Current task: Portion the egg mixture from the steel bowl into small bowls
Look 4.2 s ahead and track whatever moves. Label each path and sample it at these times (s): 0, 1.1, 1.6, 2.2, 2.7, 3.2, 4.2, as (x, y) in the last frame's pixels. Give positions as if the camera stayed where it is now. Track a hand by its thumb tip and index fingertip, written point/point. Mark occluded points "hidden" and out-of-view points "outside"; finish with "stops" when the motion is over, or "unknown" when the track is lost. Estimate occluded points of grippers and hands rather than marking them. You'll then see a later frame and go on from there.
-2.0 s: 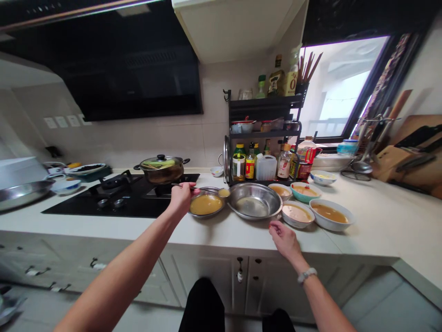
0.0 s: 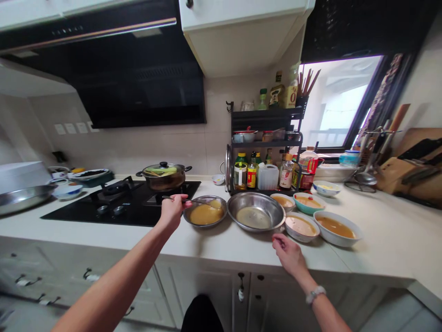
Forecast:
small steel ladle: (197, 202) (194, 209) (190, 214) (198, 202) (239, 206) (201, 198) (192, 209)
left hand: (182, 197)/(187, 196) (185, 206)/(189, 207) (176, 210)/(180, 208) (184, 198)/(189, 196) (227, 199)/(232, 200) (192, 199)/(197, 199) (176, 205)/(181, 204)

